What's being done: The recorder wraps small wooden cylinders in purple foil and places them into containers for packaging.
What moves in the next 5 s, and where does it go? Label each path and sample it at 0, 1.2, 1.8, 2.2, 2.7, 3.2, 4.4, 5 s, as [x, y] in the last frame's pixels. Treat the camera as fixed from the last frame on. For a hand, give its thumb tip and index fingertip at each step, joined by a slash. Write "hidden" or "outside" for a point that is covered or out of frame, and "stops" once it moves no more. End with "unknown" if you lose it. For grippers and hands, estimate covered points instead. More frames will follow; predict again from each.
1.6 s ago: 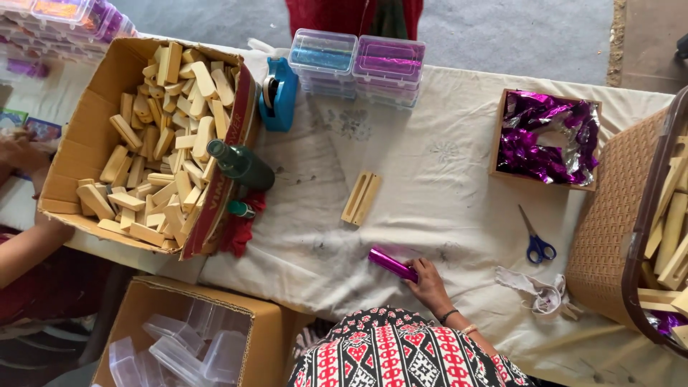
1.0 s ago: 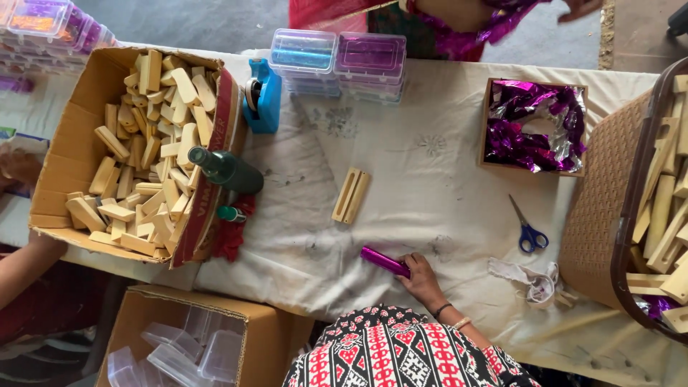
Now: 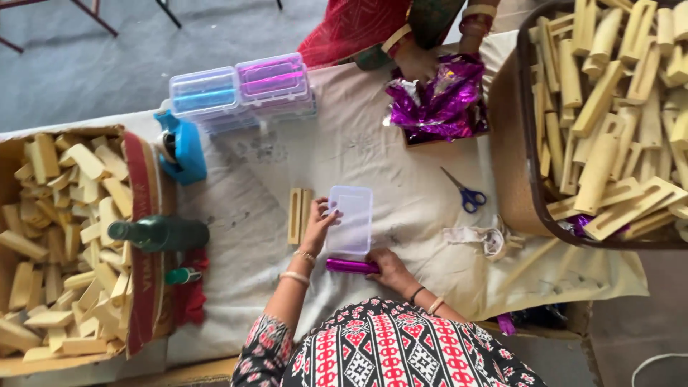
clear plastic lidded box: [349, 220] [360, 211] [367, 210] [359, 218] [362, 204] [357, 204] [356, 197] [356, 197]
white cloth rag: [475, 239] [452, 215] [377, 212] [379, 186] [400, 174] [385, 188] [436, 195] [436, 195]
left hand: [336, 212]/[329, 199] [365, 246]/[358, 213] [366, 246]/[343, 205] [365, 247]/[345, 206] [357, 231]/[342, 201] [327, 206]/[335, 198] [325, 214]/[321, 192] [345, 281]/[344, 267]
right hand: [366, 277]/[367, 258] [460, 223]/[461, 219] [367, 239]/[364, 225] [368, 207]/[357, 199] [406, 188]/[403, 176] [378, 205]/[373, 195] [369, 282]/[363, 262] [378, 283]/[371, 262]

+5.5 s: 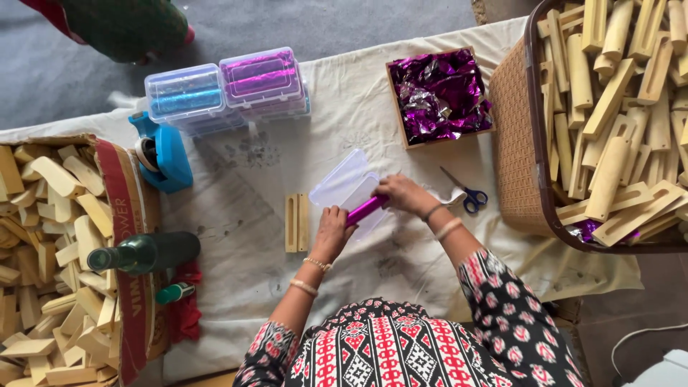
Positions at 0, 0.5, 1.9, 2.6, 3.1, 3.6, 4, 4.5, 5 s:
purple foil-wrapped cylinder: [365, 210] [360, 198] [360, 194] [349, 189] [333, 166] [287, 167] stops
clear plastic lidded box: [353, 196] [353, 196] [351, 196] [351, 197] [337, 177] [290, 177] stops
white cloth rag: [449, 198] [449, 198] [449, 198] [449, 198] [449, 198] [449, 198] [431, 212] [434, 207] [434, 207]
two-piece wooden cylinder: [297, 223] [297, 223] [297, 223] [298, 217] [298, 218] [311, 233] [327, 233] [373, 230] [365, 234]
left hand: [357, 230]/[349, 218] [352, 220]/[345, 206] [341, 219]/[342, 207] [300, 202]/[296, 194] [308, 227]/[296, 202] [308, 257]/[303, 235] [321, 250]/[313, 234] [367, 243]/[362, 230] [363, 231]/[359, 228]
right hand: [382, 209]/[373, 198] [374, 199]/[364, 190] [374, 192]/[379, 173] [384, 194]/[384, 185] [367, 178]/[365, 171] [329, 179]/[325, 167] [420, 224]/[426, 204] [384, 230]/[384, 214] [382, 230]/[383, 216]

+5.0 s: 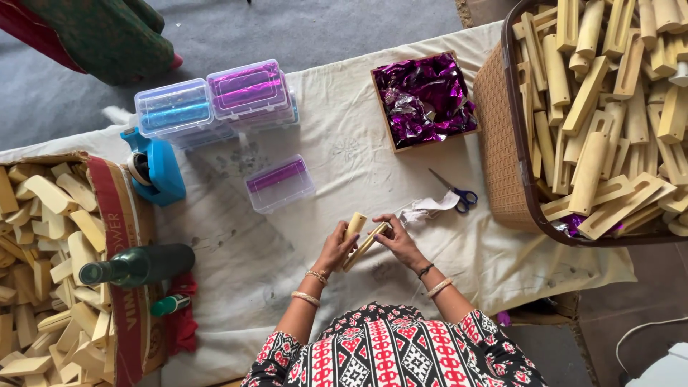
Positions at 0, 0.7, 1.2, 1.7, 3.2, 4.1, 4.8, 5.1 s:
two-piece wooden cylinder: [359, 239] [367, 235] [358, 221] [358, 224] [351, 230] stops
purple and silver foil sheet: hidden hidden hidden hidden [399, 79] [360, 103] [335, 212] [339, 240]
left hand: [358, 236]/[354, 233] [362, 234]/[358, 235] [349, 233]/[344, 218] [351, 237]/[342, 211] [404, 98]/[404, 90] [344, 81]/[360, 80] [341, 167]/[332, 166] [318, 205]/[310, 201]
right hand: [376, 235]/[376, 220] [365, 245]/[363, 228] [389, 229]/[391, 210] [446, 155]/[445, 152] [411, 122]/[427, 95] [411, 125]/[426, 101] [357, 212]/[365, 167] [364, 212]/[358, 208]

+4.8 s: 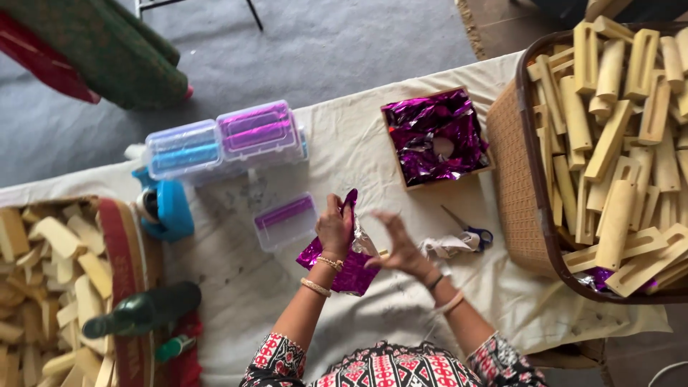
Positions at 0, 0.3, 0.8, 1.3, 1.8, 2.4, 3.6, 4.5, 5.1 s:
two-piece wooden cylinder: [375, 259] [375, 259] [375, 259] [375, 259] [375, 259] [350, 270] [364, 267] [342, 284] [346, 280]
purple and silver foil sheet: [344, 253] [349, 280] [268, 310] [333, 299] [335, 311] [333, 318] [343, 313] [349, 312] [353, 312]
left hand: [348, 203]/[339, 203] [326, 242]/[317, 239] [293, 275]/[284, 266] [359, 287]/[358, 272] [353, 305]/[359, 288] [357, 317]/[346, 290] [347, 273]/[341, 250] [325, 281]/[324, 270] [328, 294]/[323, 279]
right hand: [367, 257]/[375, 211] [373, 248]/[367, 243] [393, 346]/[397, 335] [402, 351]/[404, 344] [400, 360]/[393, 356] [365, 277]/[356, 260] [367, 283]/[368, 261] [353, 295]/[341, 277] [365, 288]/[362, 271]

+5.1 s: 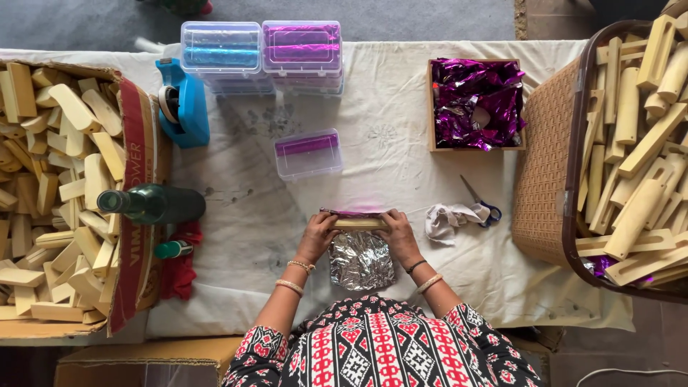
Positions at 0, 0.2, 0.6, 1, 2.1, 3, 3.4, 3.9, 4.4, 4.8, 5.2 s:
left hand: [338, 231]/[337, 215] [338, 230]/[337, 214] [337, 230]/[337, 216] [335, 231]/[334, 217] [329, 236]/[334, 223] [332, 238]/[332, 223] [330, 239]/[331, 232] [331, 238]/[333, 231] [332, 234]/[336, 228] [328, 239]/[332, 232] [349, 230]/[338, 212]
right hand: [376, 233]/[378, 216] [378, 228]/[380, 211] [377, 225]/[378, 209] [377, 222]/[379, 211] [361, 208]/[361, 206] [371, 242]/[362, 234] [372, 241]/[364, 234] [370, 234]/[372, 218] [376, 228]/[374, 212] stops

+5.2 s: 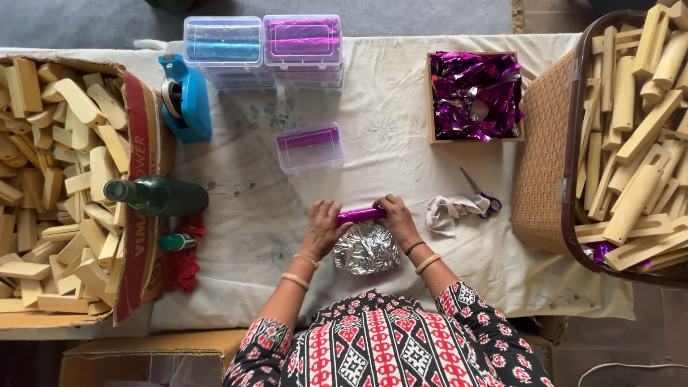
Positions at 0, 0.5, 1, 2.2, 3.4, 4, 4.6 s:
left hand: [350, 225]/[339, 207] [349, 226]/[353, 209] [345, 225]/[353, 209] [336, 231]/[350, 211] [341, 234]/[344, 220] [340, 239]/[347, 224] [339, 228]/[346, 216]

